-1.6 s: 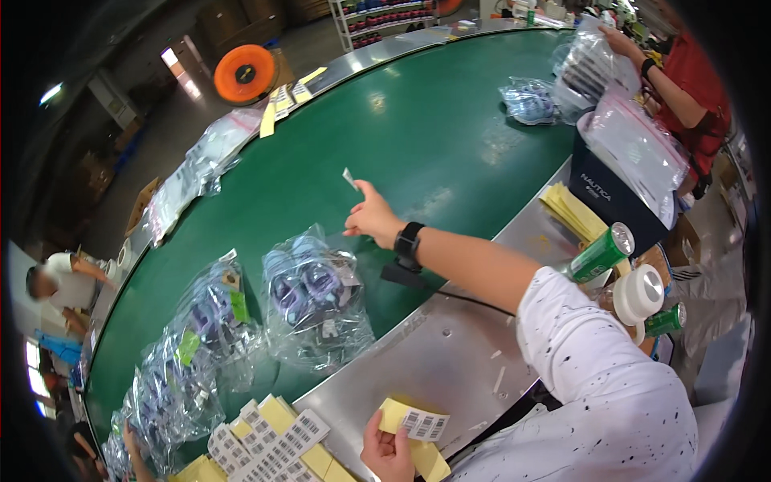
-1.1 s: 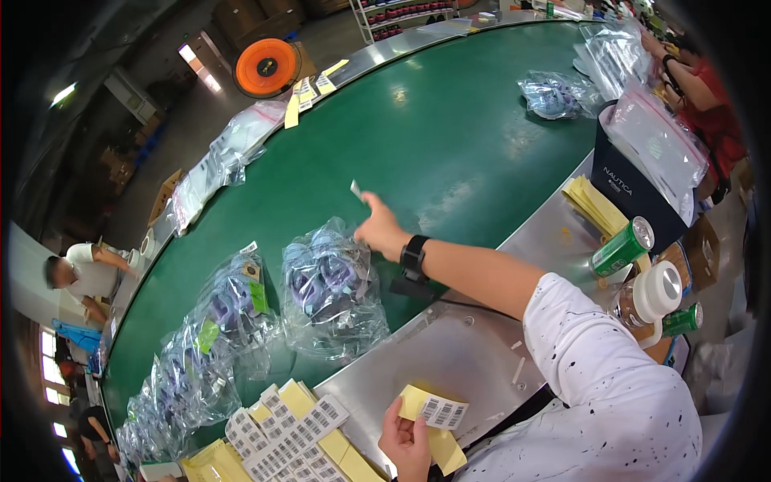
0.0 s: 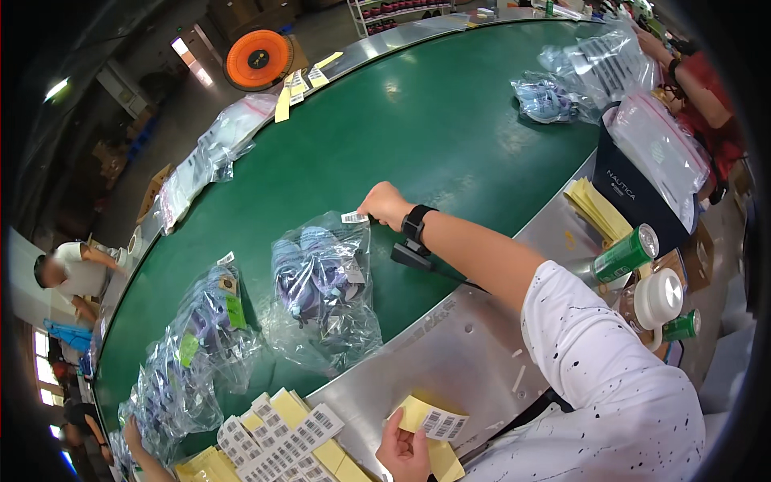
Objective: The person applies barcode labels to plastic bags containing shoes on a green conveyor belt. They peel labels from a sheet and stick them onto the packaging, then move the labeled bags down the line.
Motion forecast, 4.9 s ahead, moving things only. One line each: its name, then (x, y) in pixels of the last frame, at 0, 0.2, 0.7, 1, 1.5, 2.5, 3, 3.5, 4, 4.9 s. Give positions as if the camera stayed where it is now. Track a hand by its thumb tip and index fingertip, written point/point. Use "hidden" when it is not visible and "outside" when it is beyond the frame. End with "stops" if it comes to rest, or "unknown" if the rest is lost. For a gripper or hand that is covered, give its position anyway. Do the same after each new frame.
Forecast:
plastic bag of blue shoes: (320, 289) (319, 291) (309, 302) (221, 330) stops
plastic bag of blue shoes: (548, 99) (548, 99) (548, 99) (548, 99) (548, 99) (548, 99) (548, 99) (548, 99) (512, 116) (350, 252)
yellow label backing strip: (431, 431) (431, 430) (435, 421) (435, 422) (439, 418) (434, 410) (432, 414) (416, 420) (424, 434) (434, 433)
small barcode label: (353, 217) (349, 228) (345, 234) (226, 272) stops
small barcode label: hidden hidden hidden hidden hidden (447, 392) (447, 396) (501, 221) (516, 93) (346, 113)
left hand: (418, 432)/(401, 411) (418, 432)/(402, 411) (430, 422)/(408, 403) (434, 417)/(412, 399) (424, 409)/(408, 390) (429, 405)/(423, 392) (432, 410)/(427, 398) (404, 424)/(385, 404) (402, 434)/(384, 419) (411, 431)/(393, 414)
right hand: (360, 210)/(366, 210) (360, 218)/(364, 219) (365, 220)/(375, 211) (342, 272)/(352, 275) (353, 324)/(353, 330) (449, 382)/(443, 380) (451, 389)/(448, 389) (430, 393)/(427, 387) (519, 130)/(520, 100) (347, 152)/(351, 119)

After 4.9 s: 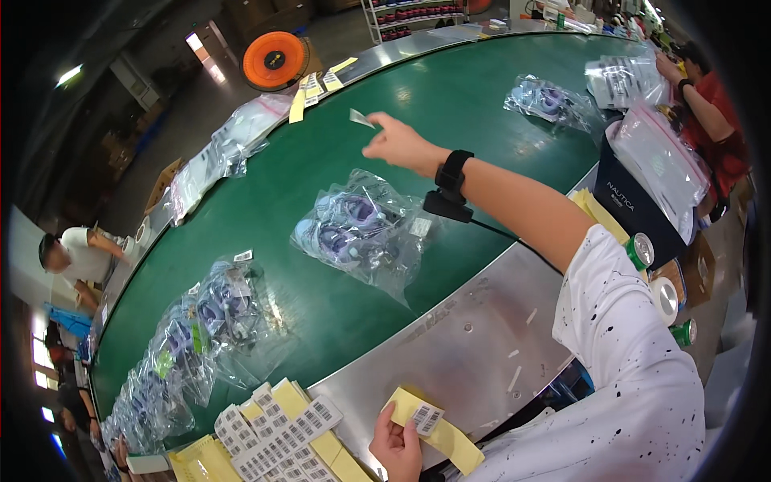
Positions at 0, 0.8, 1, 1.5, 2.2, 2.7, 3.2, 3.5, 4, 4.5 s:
plastic bag of blue shoes: (359, 233) (359, 233) (359, 233) (359, 233) (346, 264) (318, 283) stops
plastic bag of blue shoes: (548, 102) (548, 102) (548, 102) (548, 102) (548, 102) (548, 102) (422, 203) (376, 262) stops
yellow label backing strip: (431, 427) (432, 421) (428, 421) (430, 420) (421, 419) (420, 403) (433, 422) (410, 420) (407, 398) (407, 390)
small barcode label: (360, 118) (411, 160) (387, 179) (388, 156) (361, 204) (352, 209) (352, 209) hidden hidden hidden
small barcode label: hidden hidden hidden hidden hidden hidden hidden (407, 417) (426, 400) (435, 401)
left hand: (408, 423)/(392, 406) (415, 424)/(402, 406) (413, 424)/(399, 406) (414, 425)/(402, 407) (408, 428)/(395, 413) (411, 429)/(400, 415) (408, 418)/(397, 403) (387, 419)/(380, 410) (423, 412)/(414, 400) (432, 412)/(415, 393)
right hand: (360, 155)/(365, 124) (417, 164)/(419, 159) (393, 177)/(394, 175) (396, 168)/(398, 156) (392, 183)/(389, 169) (556, 142)/(562, 140) (390, 259)/(383, 256) (418, 402)/(421, 394) (435, 393)/(436, 390) (447, 401)/(447, 399)

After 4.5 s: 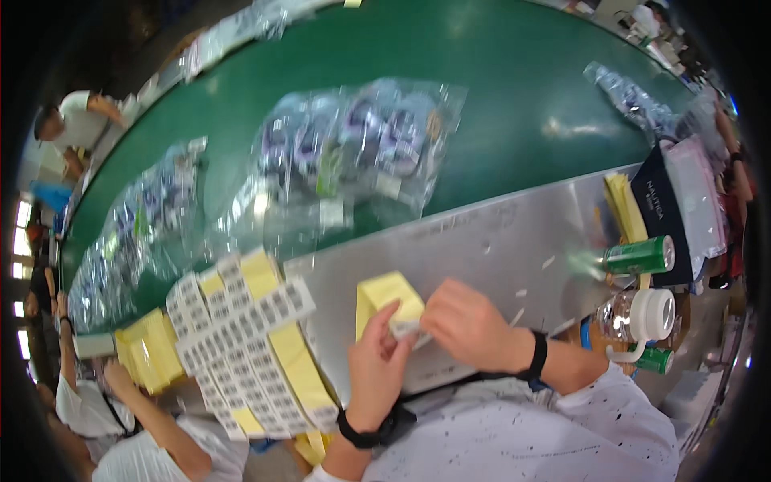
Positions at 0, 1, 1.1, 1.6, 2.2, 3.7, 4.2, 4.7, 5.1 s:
plastic bag of blue shoes: (398, 139) (398, 139) (383, 133) (361, 129) (211, 148) stops
yellow label backing strip: (388, 301) (368, 305) (367, 304) (371, 299) (380, 293) (355, 332) (357, 327) (361, 320) (363, 302)
small barcode label: (407, 327) (429, 96) (425, 98) (267, 78) stops
small barcode label: hidden (403, 320) (401, 320) (408, 319) (404, 321) (410, 332) (407, 331) (409, 332) (416, 328)
left hand: (406, 338)/(394, 309) (388, 327)/(374, 301) (387, 327)/(372, 301) (393, 325)/(381, 301) (385, 316)/(382, 297) (406, 329)/(404, 316) (404, 326)/(403, 314) (405, 326)/(403, 313) (419, 332)/(408, 303)
right hand: (433, 328)/(435, 326) (433, 97)/(435, 96) (430, 100)/(433, 99) (345, 166)/(359, 153) (416, 314)/(424, 315) (427, 326)/(426, 320) (431, 329)/(422, 322) (433, 335)/(423, 326) (438, 320)/(436, 318)

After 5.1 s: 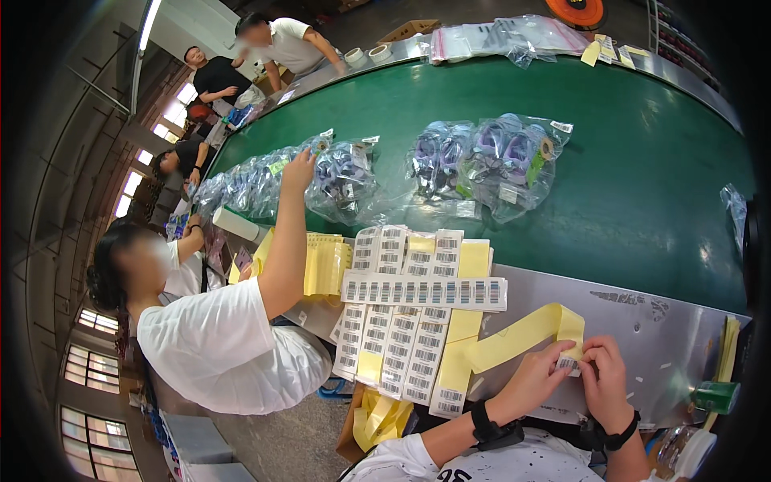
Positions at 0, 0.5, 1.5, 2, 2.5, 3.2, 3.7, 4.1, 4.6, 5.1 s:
plastic bag of blue shoes: (734, 213) (734, 213) (734, 213) (734, 218) (639, 195) (620, 201) (620, 201) (620, 201) (586, 203) (556, 190)
small barcode label: (569, 364) (568, 361) (653, 190) (735, 221) (551, 193) (640, 142) (614, 149) (607, 153) (604, 153) (601, 154)
left hand: (567, 368)/(572, 343) (563, 367)/(568, 338) (546, 366)/(550, 346) (546, 371)/(548, 352) (548, 369)/(548, 351) (544, 376)/(548, 360) (544, 379)/(547, 367) (547, 379)/(549, 367) (546, 377)/(549, 365) (542, 376)/(544, 362)
right hand: (586, 365)/(589, 362) (584, 367)/(586, 360) (639, 253)/(650, 215) (731, 242)/(733, 219) (570, 235)/(552, 196) (637, 139)/(635, 142) (611, 147)/(613, 151) (605, 152)/(607, 153) (594, 160)/(597, 150) (654, 136)/(655, 138)

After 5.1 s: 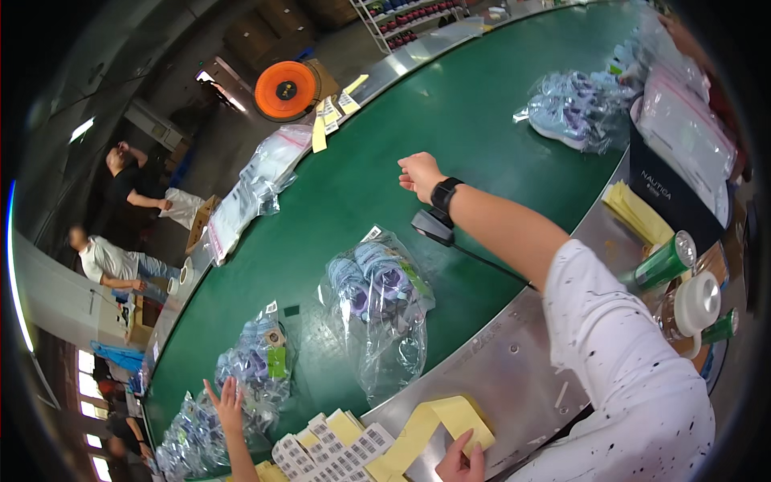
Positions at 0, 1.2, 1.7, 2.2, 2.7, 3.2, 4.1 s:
yellow label backing strip: (436, 422) outside hidden hidden hidden hidden hidden
left hand: (474, 448)/(468, 435) outside outside outside outside outside outside
right hand: (399, 162)/(403, 160) (526, 362)/(520, 363) (524, 364)/(520, 365) (530, 364)/(528, 366) (518, 373)/(515, 371) stops

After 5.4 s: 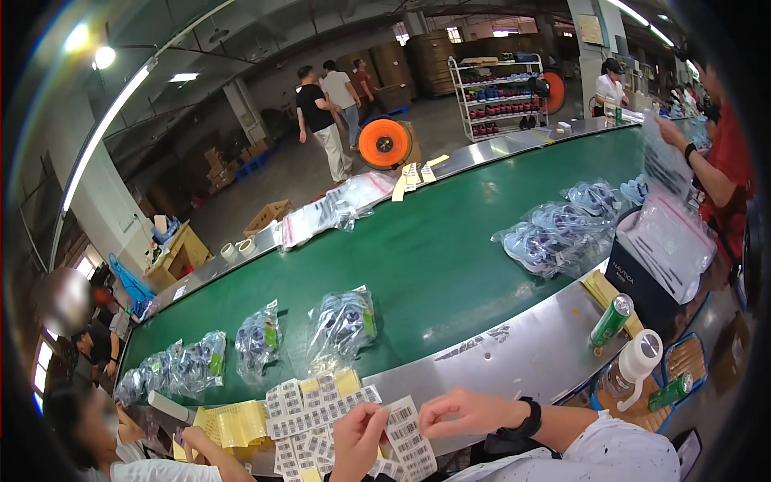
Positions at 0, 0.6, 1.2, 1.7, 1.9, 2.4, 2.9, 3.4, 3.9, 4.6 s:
plastic bag of blue shoes: (536, 247) (536, 247) (536, 247) (536, 247) (536, 247) (536, 247) (536, 247) (536, 247) (536, 247) (446, 277)
long barcode label strip: (410, 440) (437, 433) (459, 401) (490, 404) (441, 424) (428, 435) (432, 431) (437, 427) (442, 423) hidden
long barcode label strip: (383, 468) (373, 471) (344, 422) hidden hidden hidden hidden hidden hidden hidden
left hand: (380, 415)/(384, 422) (349, 445)/(331, 433) (287, 427)/(289, 431) (287, 434)/(271, 424) (383, 444)/(378, 424) (410, 424)/(409, 412) (416, 421)/(414, 411) (417, 419)/(416, 413) (417, 421)/(407, 406) (413, 422)/(406, 411)
right hand: (428, 427)/(423, 429) (452, 402)/(453, 393) (508, 366)/(508, 355) (505, 380)/(502, 373) (453, 417)/(446, 412) (436, 428)/(433, 423) (433, 415)/(427, 408) (436, 409)/(435, 409) (433, 399)/(434, 394) (449, 285)/(455, 252)

